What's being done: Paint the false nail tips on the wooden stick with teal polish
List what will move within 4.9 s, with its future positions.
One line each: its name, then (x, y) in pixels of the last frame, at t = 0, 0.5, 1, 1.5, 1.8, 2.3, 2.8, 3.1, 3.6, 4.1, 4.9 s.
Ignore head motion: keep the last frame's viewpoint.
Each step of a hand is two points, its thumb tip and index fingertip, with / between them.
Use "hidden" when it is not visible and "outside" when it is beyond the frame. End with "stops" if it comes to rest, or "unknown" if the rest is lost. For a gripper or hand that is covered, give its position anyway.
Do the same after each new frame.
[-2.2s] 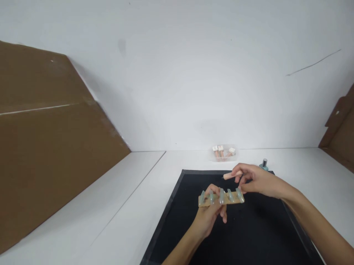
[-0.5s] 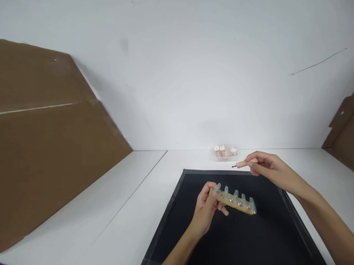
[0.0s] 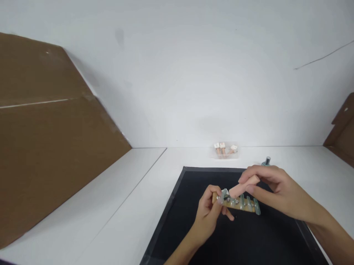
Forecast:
wooden stick with false nail tips: (237, 203) (239, 204) (238, 203) (238, 205) (251, 228) (262, 250) (261, 249) (252, 232) (248, 227) stops
pink nail polish brush cap: (243, 186) (241, 188) (244, 187) (247, 182) (244, 176) (240, 181) (239, 183) (246, 176) (252, 185) (249, 185) (248, 190)
left hand: (222, 195)/(220, 200) (226, 196)/(224, 201) (226, 196)/(224, 200) (225, 199)/(224, 202) (243, 216)/(238, 217) (257, 235)/(250, 233) (256, 232)/(249, 231) (245, 217)/(239, 218) (235, 205)/(232, 209) (233, 203)/(230, 206) (235, 205)/(233, 209)
right hand: (243, 185)/(238, 190) (242, 189)/(240, 195) (244, 188)/(243, 194) (249, 183)/(244, 189) (243, 174)/(242, 182) (241, 179)/(239, 185) (241, 182)/(238, 186) (245, 170)/(244, 177) (248, 183)/(251, 190) (248, 188)/(246, 187) (250, 193)/(246, 202)

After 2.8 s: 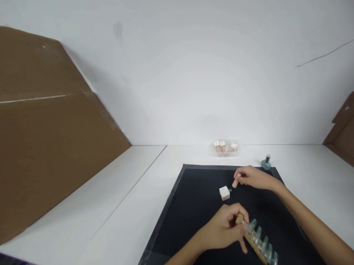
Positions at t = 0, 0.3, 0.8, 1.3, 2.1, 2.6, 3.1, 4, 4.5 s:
wooden stick with false nail tips: (256, 243) (248, 226) (244, 222) (243, 220) (245, 222) (245, 224) (245, 226) stops
pink nail polish brush cap: (237, 180) (243, 173) (249, 181) (246, 181) (244, 186) (246, 186) (248, 186) (249, 188) (249, 185)
left hand: (251, 227)/(245, 226) (241, 213)/(236, 214) (231, 200)/(228, 205) (229, 199)/(227, 202) (231, 201)/(230, 205) (231, 201)/(229, 204) (230, 202)/(229, 205) (230, 207)/(229, 208) (229, 207)/(226, 209)
right hand: (239, 179)/(236, 183) (243, 167)/(241, 174) (245, 179)/(247, 186) (244, 184)/(242, 184) (246, 189)/(242, 198) (249, 190)/(241, 199) (247, 191)/(242, 200) (249, 192)/(243, 202) (252, 190)/(245, 199)

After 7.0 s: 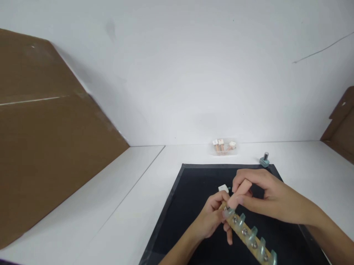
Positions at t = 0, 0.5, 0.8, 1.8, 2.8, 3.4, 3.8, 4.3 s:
right hand: (237, 196)/(239, 206) (233, 194)/(243, 204) (235, 195)/(244, 205) (237, 188)/(251, 199) (238, 190)/(251, 204) (236, 197)/(247, 208) (236, 194)/(248, 205) (238, 189)/(249, 199)

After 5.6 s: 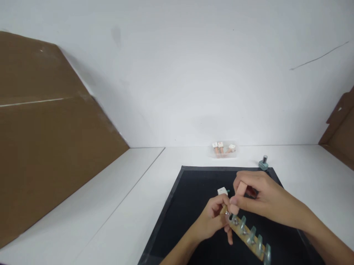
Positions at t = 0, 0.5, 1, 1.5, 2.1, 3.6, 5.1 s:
pink nail polish brush cap: (238, 197) (240, 193) (242, 189) (242, 189) (241, 193) (242, 189) (237, 199)
left hand: (231, 219)/(229, 213) (231, 220)/(228, 217) (230, 218)/(225, 217) (228, 216)/(222, 216) (228, 215)/(222, 214) (226, 214)/(221, 213) (228, 211)/(225, 210)
right hand: (231, 195)/(243, 208) (234, 191)/(245, 202) (233, 188)/(245, 199) (234, 189)/(245, 199) (233, 192)/(242, 202) (235, 190)/(239, 197) (231, 199)/(235, 206)

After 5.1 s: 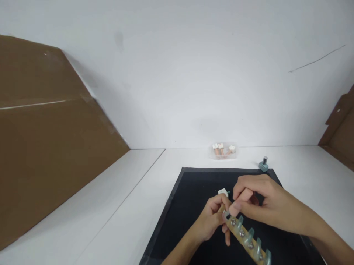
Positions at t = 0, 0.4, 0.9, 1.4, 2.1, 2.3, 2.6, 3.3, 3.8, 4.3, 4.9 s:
pink nail polish brush cap: (241, 202) (242, 199) (242, 200) (242, 201) (241, 202) (243, 199) (243, 197) (243, 195) (241, 202) (243, 196) (242, 201)

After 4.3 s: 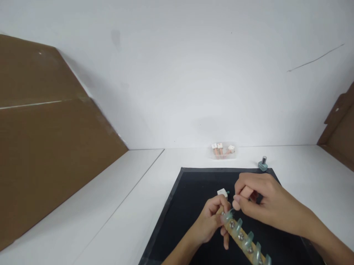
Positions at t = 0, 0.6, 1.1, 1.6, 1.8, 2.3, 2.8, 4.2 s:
right hand: (237, 197)/(245, 210) (234, 200)/(239, 212) (234, 202)/(239, 212) (230, 203)/(234, 210) (228, 205)/(235, 213) (231, 200)/(238, 211) (234, 196)/(242, 207) (233, 199)/(241, 211)

